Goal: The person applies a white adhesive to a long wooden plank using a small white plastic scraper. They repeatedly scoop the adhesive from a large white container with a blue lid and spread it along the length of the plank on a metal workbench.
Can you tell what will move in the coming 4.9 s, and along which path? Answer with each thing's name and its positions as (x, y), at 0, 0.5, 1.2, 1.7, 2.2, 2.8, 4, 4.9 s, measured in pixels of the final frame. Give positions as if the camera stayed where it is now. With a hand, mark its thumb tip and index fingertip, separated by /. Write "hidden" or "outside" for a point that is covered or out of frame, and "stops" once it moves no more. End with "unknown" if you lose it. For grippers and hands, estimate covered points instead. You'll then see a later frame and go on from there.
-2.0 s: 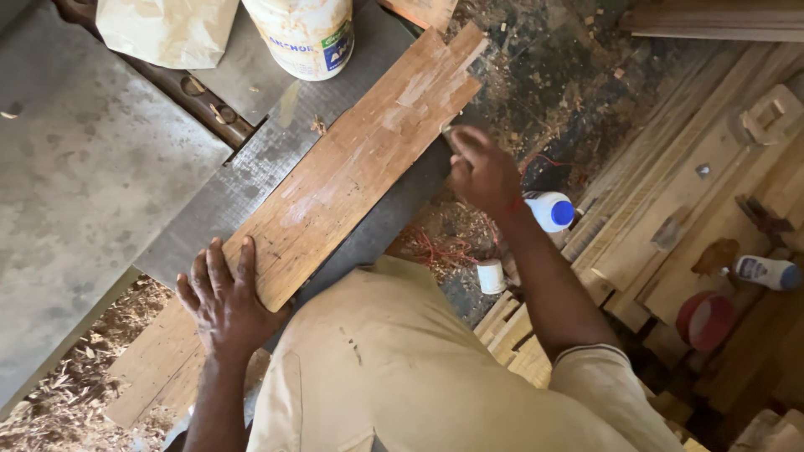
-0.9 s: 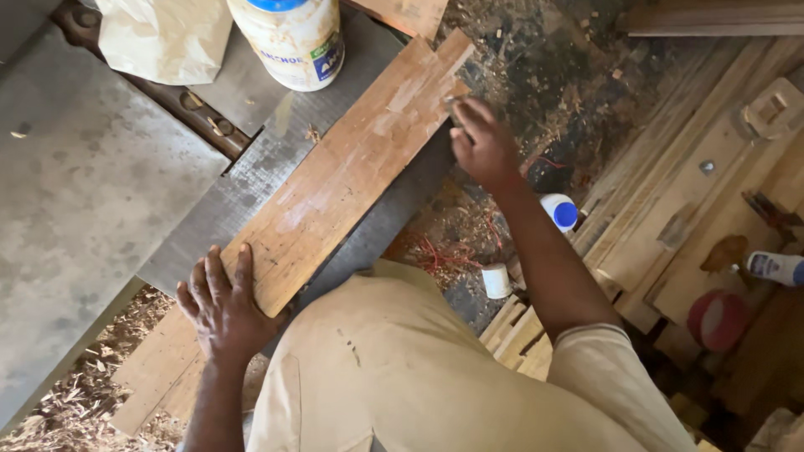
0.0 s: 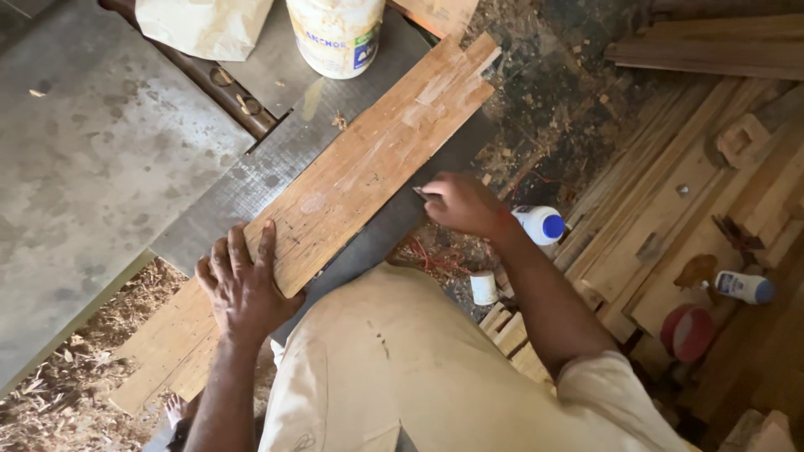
long wooden plank: (312, 216) (316, 212) (305, 211) (306, 212) (312, 207) (314, 208) (308, 224) (287, 238)
small white scraper: (422, 192) (420, 147) (416, 133) (423, 170) (425, 164) (441, 145) (469, 106) (460, 78)
right hand: (432, 202)/(427, 194) (421, 170)/(425, 144) (409, 160)/(420, 153) (433, 187)/(428, 165) (441, 186)/(431, 166) (456, 168)/(450, 147) (482, 134)/(477, 109) (459, 86)/(465, 87)

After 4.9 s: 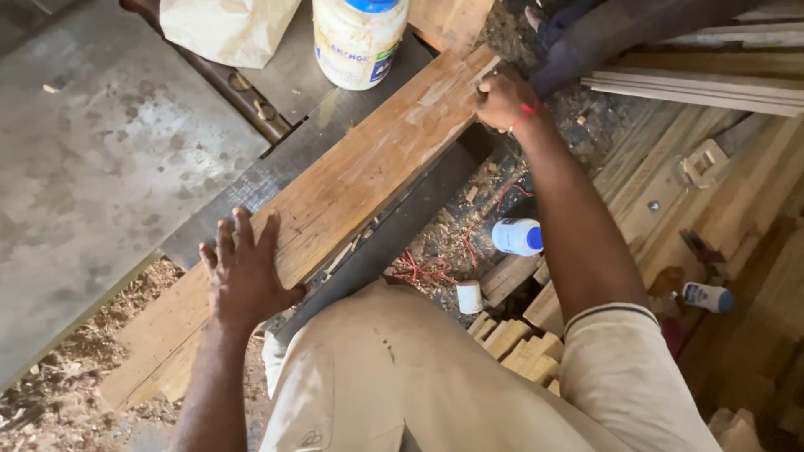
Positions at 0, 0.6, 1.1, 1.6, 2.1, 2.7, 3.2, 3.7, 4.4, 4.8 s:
long wooden plank: (303, 226) (290, 230) (302, 231) (305, 230) (293, 244) (317, 231) (306, 244) (289, 245) (293, 243) (304, 225)
small white scraper: (480, 90) (411, 195) (482, 126) (481, 91) (513, 183) (423, 178) (446, 171) (433, 154) (414, 180) (422, 181)
left hand: (303, 293)/(271, 214) (296, 295)/(266, 213) (299, 297)/(269, 216) (302, 298)/(269, 219) (304, 300)/(274, 220) (304, 296)/(277, 227) (305, 304)/(277, 233) (304, 301)/(266, 230) (282, 296)/(242, 243) (282, 288)/(245, 236)
right hand: (478, 98)/(483, 100) (420, 193)/(422, 195) (486, 144)/(491, 120) (485, 98)/(486, 90) (516, 181)/(497, 168) (439, 199)/(427, 176) (461, 181)/(451, 173) (435, 157)/(443, 166) (413, 192)/(410, 166) (425, 200)/(425, 179)

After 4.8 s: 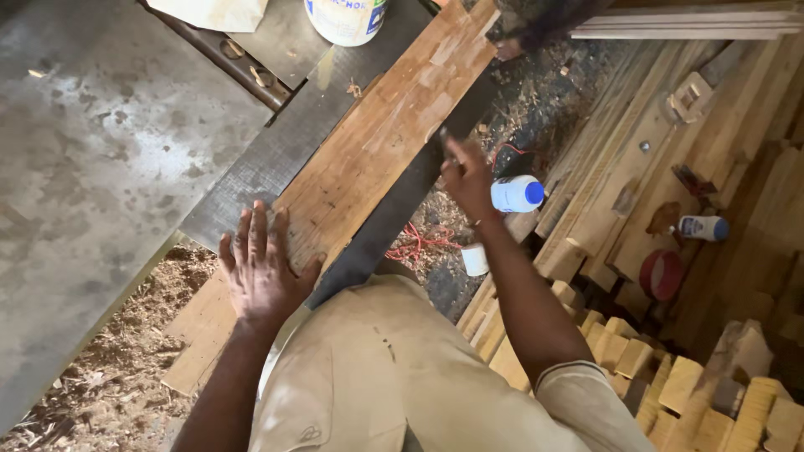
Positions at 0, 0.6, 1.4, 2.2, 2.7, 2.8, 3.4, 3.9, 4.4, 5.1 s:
long wooden plank: (339, 191) (344, 181) (358, 173) (356, 174) (362, 181) (361, 178) (349, 206) (343, 215) (348, 207) (343, 203)
small white scraper: (446, 142) (479, 178) (458, 140) (446, 138) (469, 158) (486, 139) (477, 171) (482, 150) (492, 136) (450, 124)
left hand: (321, 255)/(283, 204) (323, 281)/(294, 203) (325, 282)/(299, 200) (325, 285)/(298, 205) (320, 291)/(298, 202) (321, 294)/(294, 207) (308, 317)/(279, 231) (310, 313)/(282, 227) (297, 320)/(272, 225) (296, 315)/(271, 221)
right hand: (449, 161)/(448, 140) (487, 172)/(469, 158) (459, 156)/(457, 134) (445, 162)/(447, 140) (473, 165)/(472, 143) (478, 156)/(479, 137) (485, 183)/(472, 169) (503, 151)/(480, 147) (507, 163)/(498, 140) (465, 157)/(450, 130)

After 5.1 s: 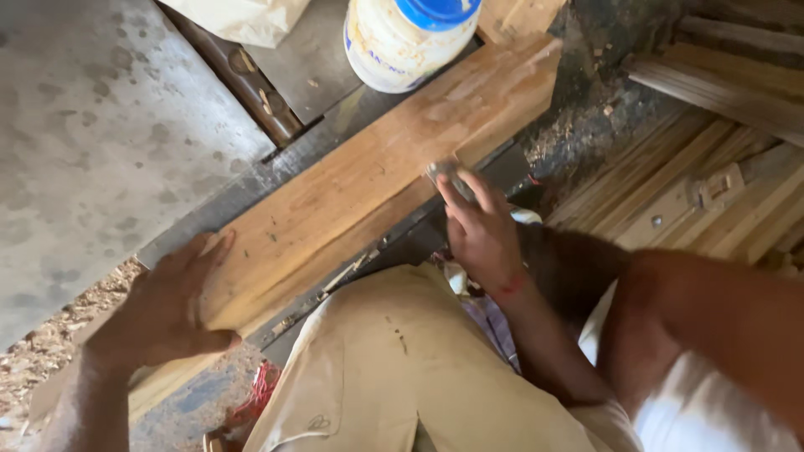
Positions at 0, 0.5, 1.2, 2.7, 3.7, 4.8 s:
long wooden plank: (314, 226) (306, 223) (304, 224) (296, 234) (321, 226) (317, 220)
small white scraper: (446, 176) (476, 175) (518, 170) (407, 236) (548, 172) (557, 144)
left hand: (234, 344)/(228, 233) (230, 338)/(224, 232) (219, 323)/(217, 220) (254, 329)/(231, 239) (241, 336)/(227, 231) (237, 333)/(221, 227)
right hand: (455, 215)/(445, 183) (492, 200)/(478, 168) (524, 190)/(524, 162) (442, 248)/(409, 238) (549, 183)/(556, 160) (563, 171)/(559, 144)

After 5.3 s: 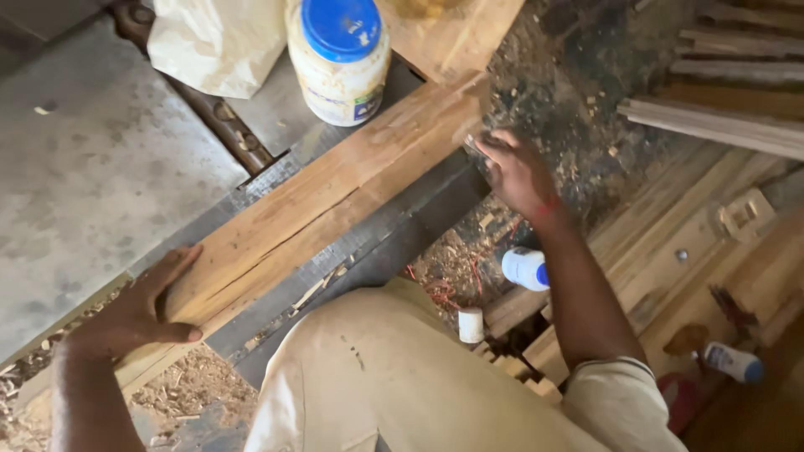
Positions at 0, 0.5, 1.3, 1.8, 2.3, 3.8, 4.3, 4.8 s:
small white scraper: (477, 143) (443, 147) (429, 168) (453, 135) (430, 161) (420, 147) (412, 191) (443, 165)
right hand: (492, 159)/(477, 137) (446, 174)/(440, 142) (438, 189)/(431, 164) (444, 163)/(454, 128) (431, 180)/(428, 154) (427, 182)/(420, 146) (419, 203)/(409, 175) (450, 187)/(444, 160)

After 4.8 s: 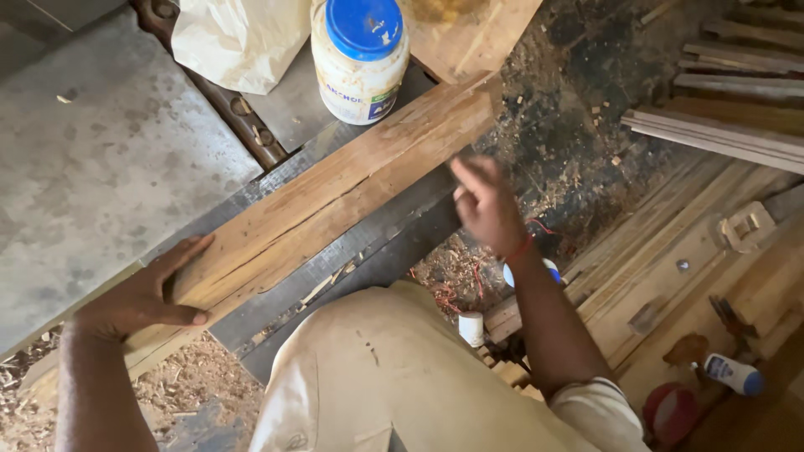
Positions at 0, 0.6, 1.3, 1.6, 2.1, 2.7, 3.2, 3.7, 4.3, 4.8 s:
long wooden plank: (286, 229) (290, 243) (329, 255) (325, 252) (319, 274) stops
small white scraper: (456, 164) (493, 100) (480, 5) outside (605, 174) (604, 128) (604, 96) (594, 4) outside (436, 126)
round blue jar lid: (364, 25) (364, 25) (364, 25) (364, 25) (364, 25) (364, 25) (364, 25) (383, 95) (442, 95) (572, 271)
left hand: (213, 321)/(207, 237) (245, 342)/(221, 248) (293, 348)/(250, 279) (290, 336)/(247, 298) outside (758, 443)/(753, 422) (626, 183)/(630, 178) (402, 105)/(360, 78) (449, 83)/(420, 71) (555, 290)/(511, 302)
right hand: (462, 187)/(457, 159) (502, 125)/(490, 100) outside outside (610, 179)/(608, 167) (600, 182)/(598, 177) (606, 113)/(606, 106) (629, 29)/(631, 19) outside (435, 103)/(432, 100)

